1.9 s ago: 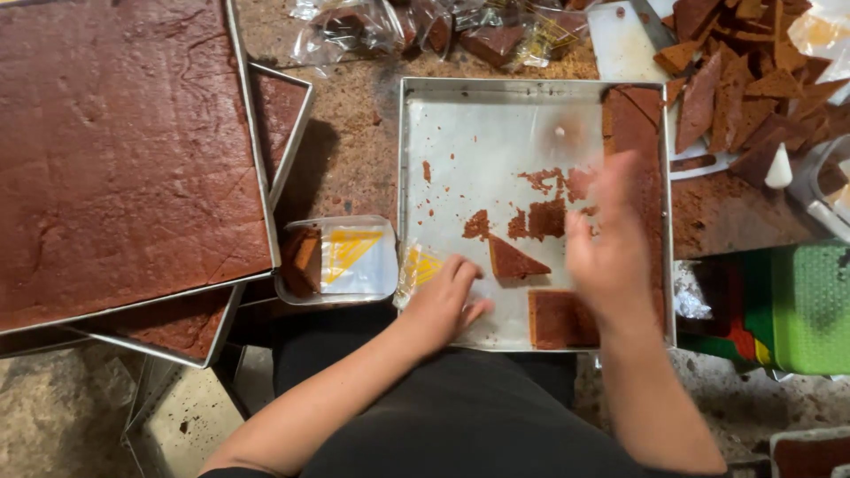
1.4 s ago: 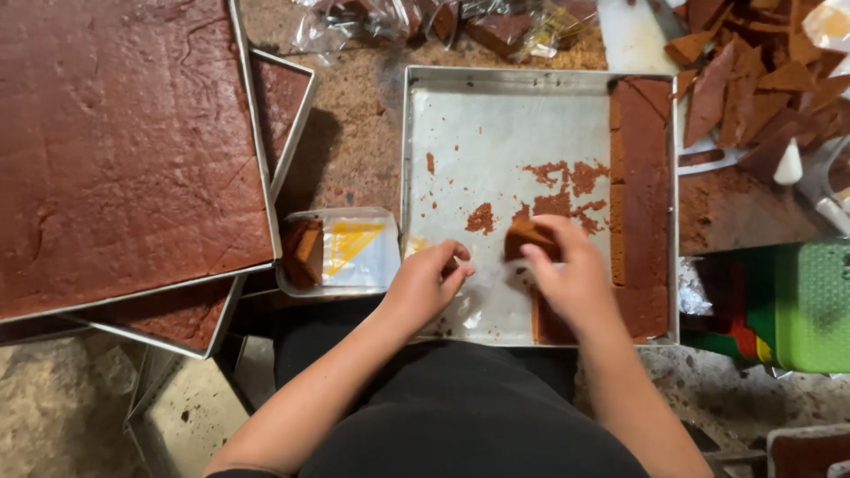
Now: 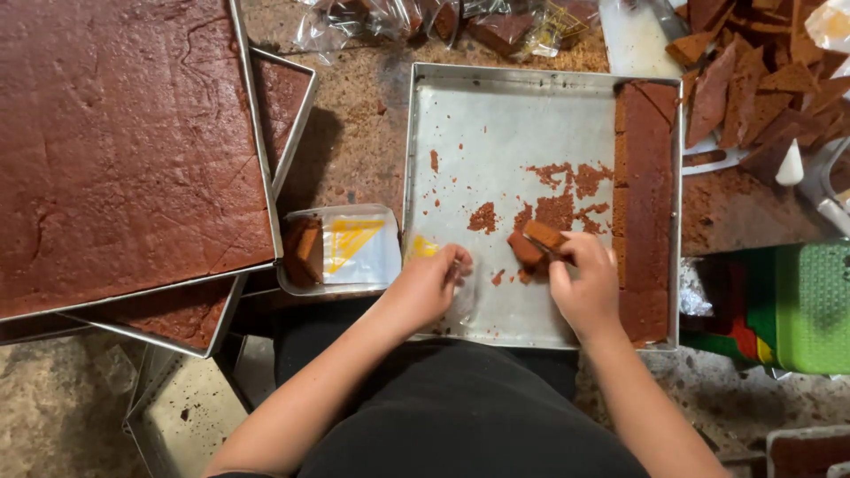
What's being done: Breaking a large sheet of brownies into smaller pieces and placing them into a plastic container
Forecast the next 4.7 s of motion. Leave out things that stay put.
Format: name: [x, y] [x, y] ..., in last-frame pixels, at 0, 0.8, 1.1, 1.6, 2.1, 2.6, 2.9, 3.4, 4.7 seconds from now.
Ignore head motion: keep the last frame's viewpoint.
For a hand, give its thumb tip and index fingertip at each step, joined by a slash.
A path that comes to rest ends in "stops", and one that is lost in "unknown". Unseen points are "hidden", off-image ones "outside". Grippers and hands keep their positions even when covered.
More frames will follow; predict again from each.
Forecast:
triangular brownie piece: [546, 236] [470, 260] [524, 247] hidden hidden hidden hidden hidden hidden
triangular brownie piece: [526, 250] [547, 238] [547, 238] [539, 230] [526, 247] [471, 256] [547, 282] hidden hidden
triangular brownie piece: [597, 312] [597, 312] [597, 312] [597, 312] [597, 312] [597, 312] [598, 303] [599, 294] [513, 252]
clear plastic bag with yellow print: [436, 260] [449, 254] [527, 268] hidden hidden hidden hidden hidden hidden
clear plastic bag with yellow print: hidden hidden [430, 261] [437, 257] [455, 269] [451, 252] [547, 282] hidden hidden
clear plastic bag with yellow print: hidden hidden hidden hidden hidden hidden [432, 259] [439, 260] [460, 265]
left hand: [459, 275]/[467, 266] [453, 271]/[486, 237] [520, 341]/[553, 321] [466, 281]/[466, 276] [469, 255]/[454, 253] [454, 267]/[482, 227] [508, 300]/[504, 287] [473, 290]/[469, 282] [445, 271]/[477, 239]
right hand: [556, 262]/[561, 253] [501, 291]/[474, 264] [547, 266]/[551, 242] [525, 255]/[534, 212] [545, 261]/[545, 242] [508, 290]/[484, 269] [574, 286]/[551, 258] [571, 320]/[587, 296] [539, 275]/[534, 251]

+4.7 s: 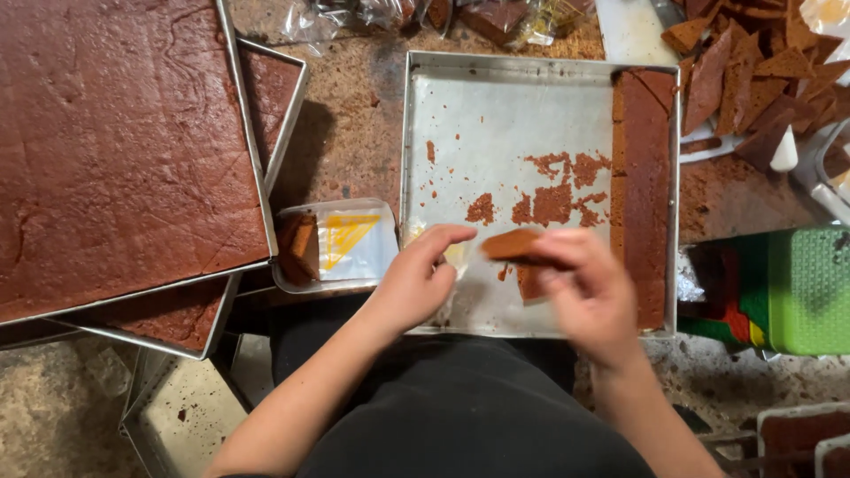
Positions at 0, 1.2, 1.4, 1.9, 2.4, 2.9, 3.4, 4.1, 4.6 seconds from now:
triangular brownie piece: [534, 281] [528, 254] [478, 252] [499, 228] [468, 230] [485, 254] [503, 237] hidden hidden
clear plastic bag with yellow print: hidden [436, 248] [443, 235] [466, 243] [452, 229] [459, 240] [474, 228] hidden hidden
left hand: [444, 266]/[475, 233] [461, 261]/[476, 252] [460, 262]/[486, 223] [420, 239]/[442, 187] [424, 249]/[453, 194] [463, 256]/[496, 218] [485, 252]/[496, 240] [345, 303]/[346, 321] [356, 384]/[336, 396]
right hand: [538, 268]/[534, 245] [548, 264]/[548, 241] [507, 283]/[483, 260] [522, 232]/[528, 225] [483, 247]/[487, 223] [486, 264]/[469, 249] [497, 243]/[507, 234] [647, 143]/[678, 77] [593, 132]/[639, 97]

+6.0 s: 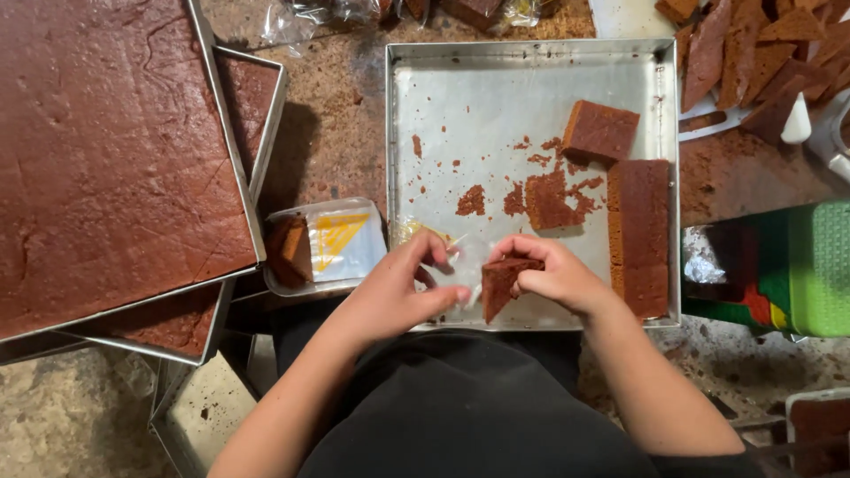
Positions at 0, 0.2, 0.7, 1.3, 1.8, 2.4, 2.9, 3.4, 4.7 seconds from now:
triangular brownie piece: [503, 283] [500, 281] [508, 268] [480, 263] hidden hidden hidden hidden hidden
thick brownie piece: [547, 202] [547, 202] [547, 202] [547, 202] [547, 202] [555, 234] [554, 235] [550, 230] [536, 230]
clear plastic bag with yellow print: [454, 262] [446, 265] [432, 244] [447, 235] hidden hidden hidden hidden hidden
clear plastic bag with yellow print: hidden hidden hidden hidden [424, 243] [443, 250] [426, 244] [443, 270] [410, 253]
left hand: [459, 296]/[439, 264] [444, 260]/[438, 252] [420, 237]/[412, 226] [457, 261]/[480, 212] [461, 273]/[457, 261] [454, 259]/[452, 250] [490, 266]/[468, 245] [444, 259]/[458, 250] [397, 223]/[396, 225]
right hand: [517, 289]/[489, 262] [511, 290]/[484, 261] [520, 279]/[511, 234] [499, 283]/[472, 252] [572, 205]/[578, 152] [549, 247]/[566, 216] [545, 243]/[564, 216] [545, 238]/[563, 215] [522, 242]/[542, 221]

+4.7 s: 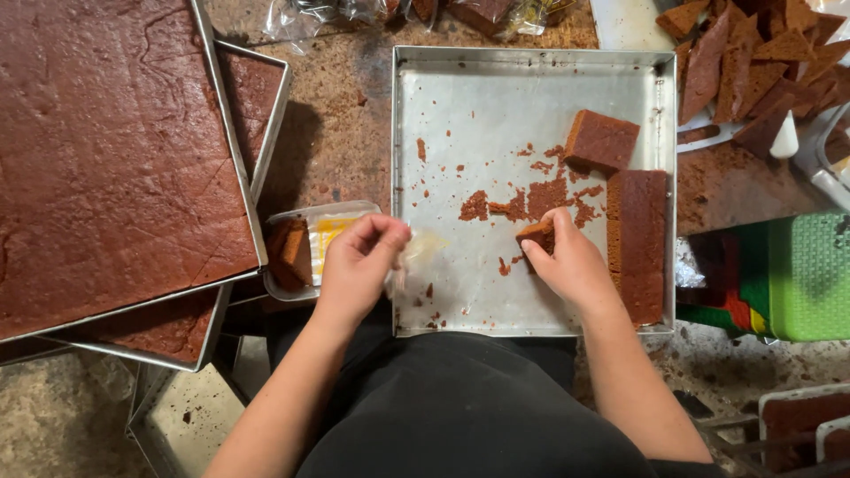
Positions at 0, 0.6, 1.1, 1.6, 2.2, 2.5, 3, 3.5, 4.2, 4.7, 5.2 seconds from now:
thick brownie piece: [538, 236] [497, 239] [519, 247] hidden hidden hidden hidden hidden hidden hidden hidden
triangular brownie piece: [606, 134] [606, 134] [606, 134] [610, 122] [548, 221] [519, 235] [583, 218] [648, 176] [485, 220] [443, 285] hidden
triangular brownie piece: [592, 151] [592, 151] [592, 151] [599, 150] [517, 241] stops
clear plastic bag with yellow print: [416, 259] [434, 254] [512, 242] hidden hidden hidden hidden hidden hidden hidden hidden
clear plastic bag with yellow print: hidden hidden [420, 244] [424, 253] [446, 267] [418, 269] [425, 270] [406, 267] [401, 278] [413, 249] [616, 4]
left hand: [404, 229]/[403, 231] [428, 270]/[446, 233] [492, 281]/[517, 247] [467, 286]/[462, 265] [444, 266]/[458, 250] [404, 245]/[405, 233] [389, 254]/[407, 237] [386, 252]/[380, 248] [384, 277]/[405, 246] [423, 286]/[434, 253] [337, 369]/[309, 327]
right hand: [524, 248]/[543, 227] [510, 258]/[509, 233] [522, 254]/[516, 258] [596, 147]/[611, 106] [553, 235]/[567, 219] [533, 246]/[545, 228] [592, 221]/[619, 193] [677, 182]/[700, 163] [507, 232]/[500, 201] [456, 298]/[431, 266] [611, 208]/[659, 152]

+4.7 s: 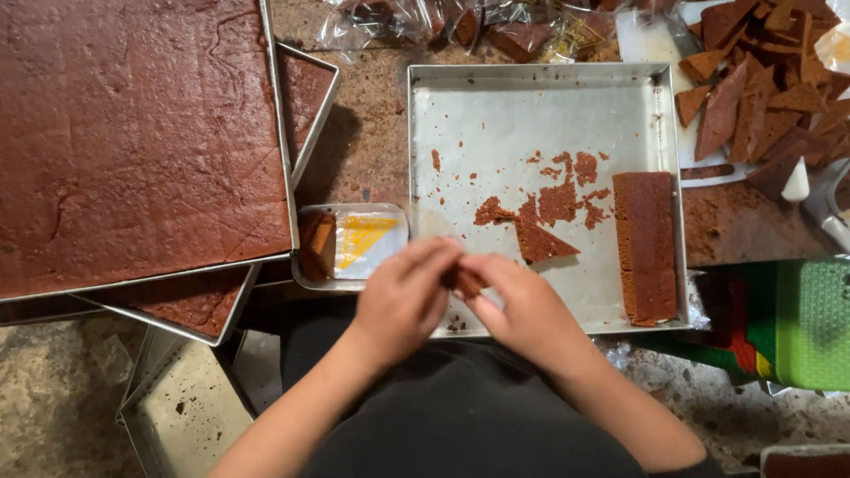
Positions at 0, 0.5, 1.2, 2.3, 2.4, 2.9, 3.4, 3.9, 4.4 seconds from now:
triangular brownie piece: [643, 191] [643, 191] [633, 182] [434, 253] [427, 256] hidden hidden hidden hidden
triangular brownie piece: hidden hidden hidden hidden hidden [479, 280] [484, 266] [440, 221] [478, 226]
clear plastic bag with yellow print: [438, 246] [651, 35] hidden hidden hidden hidden hidden hidden hidden
clear plastic bag with yellow print: hidden [365, 248] [366, 244] [383, 218] [391, 232] hidden hidden hidden hidden
clear plastic bag with yellow print: hidden hidden hidden hidden hidden [364, 241] [373, 237] [425, 202] [463, 203]
left hand: [445, 280]/[461, 249] [346, 362]/[323, 318] [423, 270]/[411, 250] [414, 274]/[423, 217] [417, 277]/[421, 216] [410, 258]/[408, 253] [384, 249]/[401, 229] [451, 269]/[466, 248] [450, 252]/[458, 232]
right hand: [473, 297]/[454, 264] [631, 221]/[681, 167] [610, 199]/[632, 182] [465, 279]/[433, 230] [458, 283]/[423, 251] [549, 219]/[541, 186] [485, 284]/[482, 249] [462, 286]/[456, 283] [527, 247]/[511, 235]

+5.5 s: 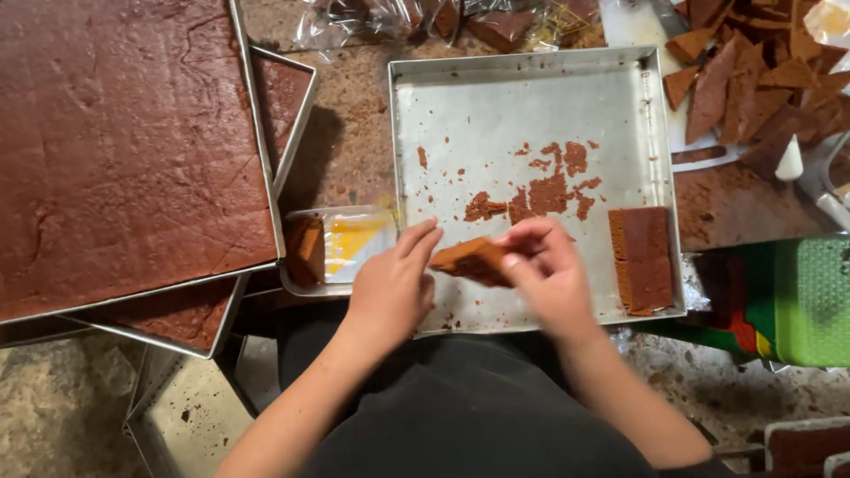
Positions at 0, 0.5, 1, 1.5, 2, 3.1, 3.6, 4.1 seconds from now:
triangular brownie piece: [529, 233] [529, 233] [529, 233] [529, 233] [425, 246] [553, 146] hidden hidden
triangular brownie piece: [474, 260] [451, 263] [432, 236] hidden hidden hidden hidden hidden
clear plastic bag with yellow print: [388, 226] [396, 230] [436, 237] hidden hidden hidden hidden hidden
clear plastic bag with yellow print: hidden hidden [358, 247] [363, 238] [378, 223] [552, 161] hidden hidden
left hand: [420, 282]/[438, 235] [433, 276]/[448, 230] [462, 291]/[478, 259] [408, 259]/[397, 261] [411, 267]/[420, 212] [412, 257]/[398, 230] [367, 267]/[382, 249] [372, 281]/[378, 230]
right hand: [502, 261]/[510, 235] [458, 279]/[450, 258] [471, 268]/[464, 258] [560, 224]/[572, 171] [465, 282]/[431, 252] [589, 204]/[579, 179] [629, 235]/[636, 235] [626, 243]/[630, 219]

